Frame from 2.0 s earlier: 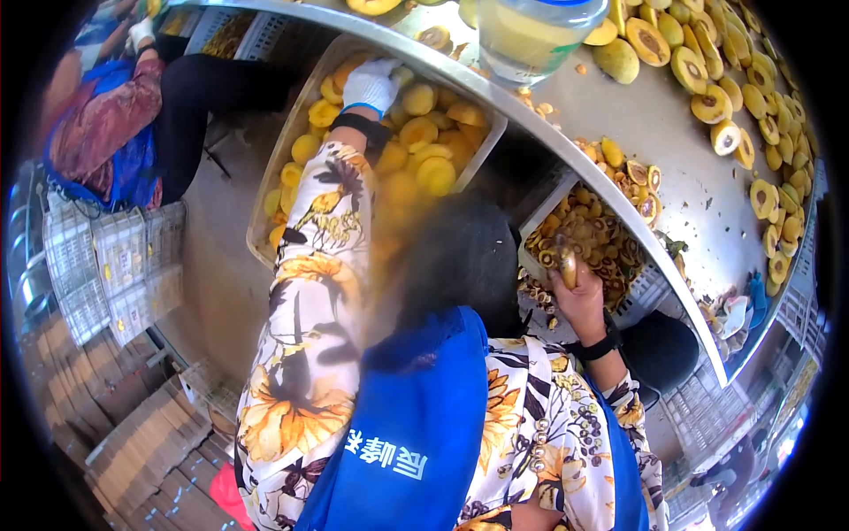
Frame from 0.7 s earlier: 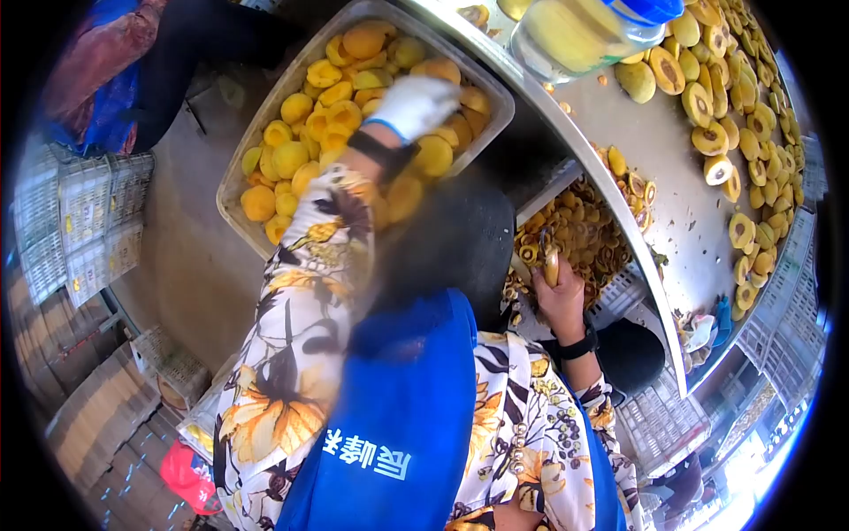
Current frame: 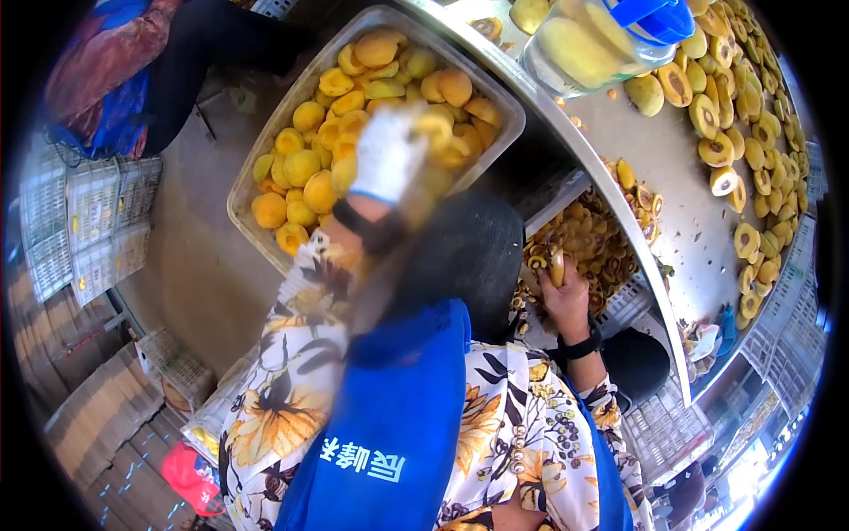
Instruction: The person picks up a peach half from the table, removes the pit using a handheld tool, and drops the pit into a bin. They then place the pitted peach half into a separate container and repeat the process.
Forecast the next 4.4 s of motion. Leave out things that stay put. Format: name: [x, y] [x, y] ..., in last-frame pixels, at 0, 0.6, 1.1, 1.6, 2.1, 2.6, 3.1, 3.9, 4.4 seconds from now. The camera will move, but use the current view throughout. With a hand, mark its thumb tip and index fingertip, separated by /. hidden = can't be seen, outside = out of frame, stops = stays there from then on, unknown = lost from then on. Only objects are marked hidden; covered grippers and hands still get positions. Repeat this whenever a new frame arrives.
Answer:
wooden-handled pitting tool: [556, 264] [550, 258] [554, 277] [559, 284] [547, 275] [550, 267] [544, 267] [570, 279] [555, 289]
left hand: [423, 134]/[422, 104] [439, 74]/[440, 65] [443, 138]/[446, 114] [478, 134]/[484, 116] [370, 186]/[361, 165] [262, 198]/[249, 187] [258, 175]/[254, 177] [307, 185]/[294, 162] [311, 281]/[298, 251]
right hand: [541, 273]/[550, 261] [539, 266]/[548, 256] [539, 286]/[547, 276] [544, 296]/[553, 283] [535, 287]/[539, 277] [535, 277]/[543, 266] [529, 275]/[539, 262] [551, 288]/[561, 280] [535, 297]/[546, 284]

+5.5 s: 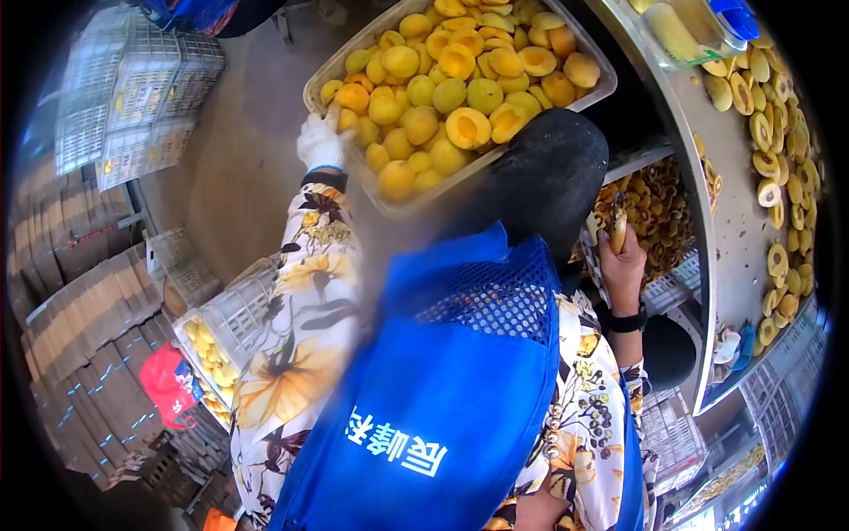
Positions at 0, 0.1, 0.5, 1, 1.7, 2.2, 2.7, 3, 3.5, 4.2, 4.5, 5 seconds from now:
wooden-handled pitting tool: [618, 228] [622, 228] [611, 224] [606, 217] [630, 230] [615, 229] [628, 235] [623, 241] [626, 225] [623, 210] [636, 229] [622, 224]
yellow peach half: [508, 122] [508, 122] [508, 122] [508, 122] [508, 122] [508, 122] [508, 122] [511, 119] [522, 109] stops
left hand: [352, 131]/[331, 115] [347, 140]/[328, 125] [377, 142]/[350, 127] [369, 134]/[359, 131] [408, 134]/[407, 132] [402, 128]/[374, 102] [447, 141]/[437, 119] [520, 142]/[511, 103] [387, 109]/[371, 99] [420, 71]/[375, 54] [455, 145]/[443, 127] [450, 156]/[455, 135]
right hand: [604, 234]/[613, 222] [606, 234]/[614, 224] [596, 232]/[602, 216] [595, 226]/[605, 210] [609, 235]/[618, 226] [599, 235]/[610, 219] [610, 239]/[620, 228] [609, 246]/[620, 234] [611, 231]/[621, 218] [607, 216]/[616, 203] [619, 232]/[627, 225] [607, 229]/[618, 217]

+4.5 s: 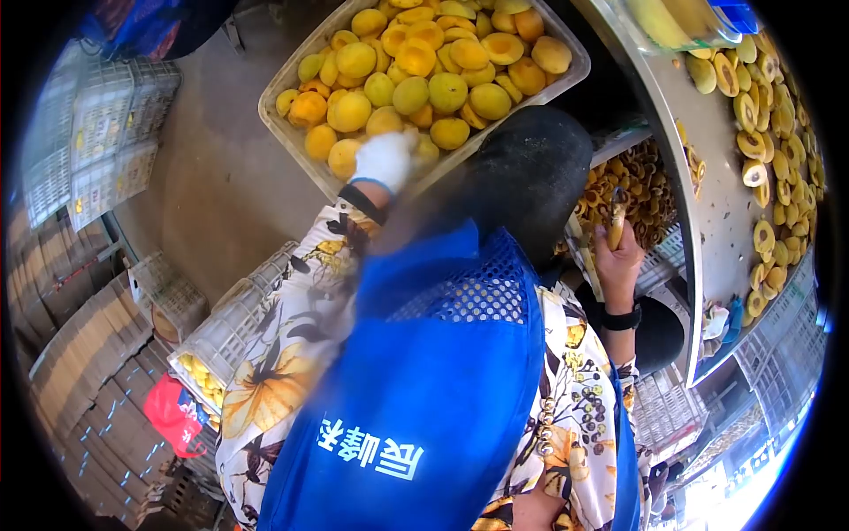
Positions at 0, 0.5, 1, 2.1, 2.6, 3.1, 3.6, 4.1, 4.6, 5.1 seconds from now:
wooden-handled pitting tool: [617, 223] [602, 219] [618, 226] [618, 239] [623, 233] [623, 234] [634, 232] [631, 230] [628, 220] [627, 222]
left hand: [421, 149]/[407, 131] [417, 159]/[420, 136] [436, 131]/[431, 125] [502, 106]/[498, 74] [516, 94]/[516, 70] [526, 88]/[543, 73] [568, 75]/[549, 23] [567, 72]/[570, 52] [574, 67]/[578, 56] [430, 38]/[398, 25]
right hand: [599, 227]/[608, 220] [587, 225]/[597, 212] [603, 227]/[613, 218] [605, 243]/[615, 230] [607, 236]/[618, 224] [611, 235]/[621, 227] [620, 231]/[629, 223] [618, 230]/[627, 222] [615, 220]/[622, 212] [613, 225]/[621, 216]

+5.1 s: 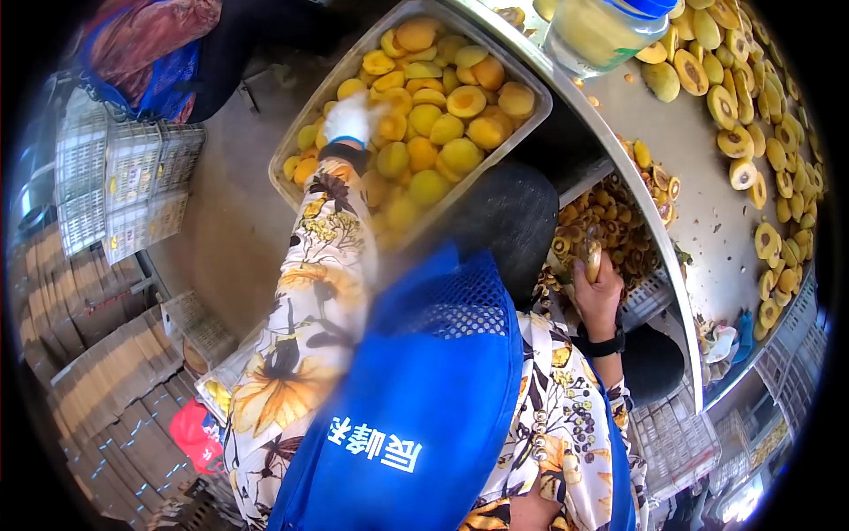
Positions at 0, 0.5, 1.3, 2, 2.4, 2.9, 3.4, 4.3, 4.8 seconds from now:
wooden-handled pitting tool: [593, 256] [575, 253] [574, 238] [573, 240] [568, 239] [564, 233] [562, 234] [575, 239] [570, 249]
left hand: [393, 107]/[367, 97] [376, 89]/[359, 75] [413, 115]/[397, 104] [401, 110]/[389, 97] [421, 27]/[400, 14] [422, 19]/[414, 15] [491, 61]/[472, 50] [445, 39]/[443, 25] [462, 93]/[469, 79]
right hand: [578, 261]/[587, 251] [563, 259]/[572, 248] [560, 241]/[569, 229] [562, 246]/[571, 235] [559, 247]/[565, 239] [556, 245]/[563, 229] [554, 244]/[561, 233] [563, 245]/[570, 241] [560, 253]/[567, 249]

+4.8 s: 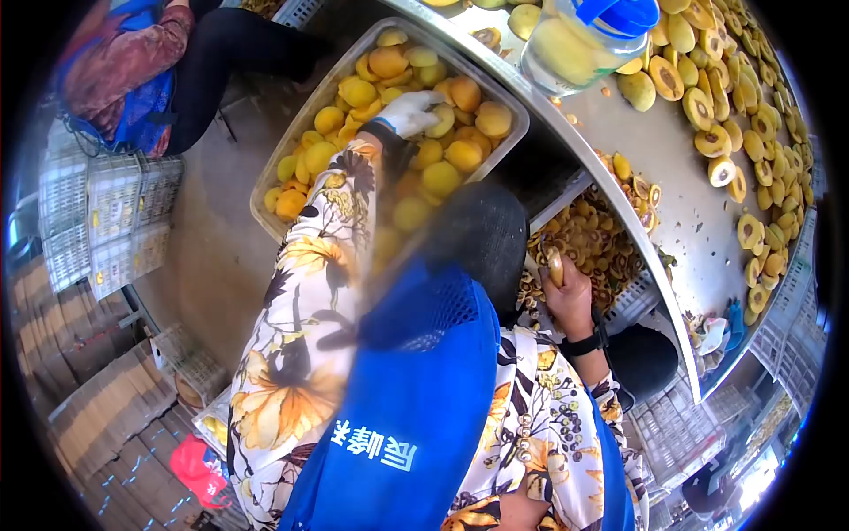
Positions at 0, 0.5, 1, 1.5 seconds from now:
left hand: [439, 116]/[445, 102] [438, 121]/[434, 119] [457, 128]/[452, 122] [428, 116]/[423, 109]

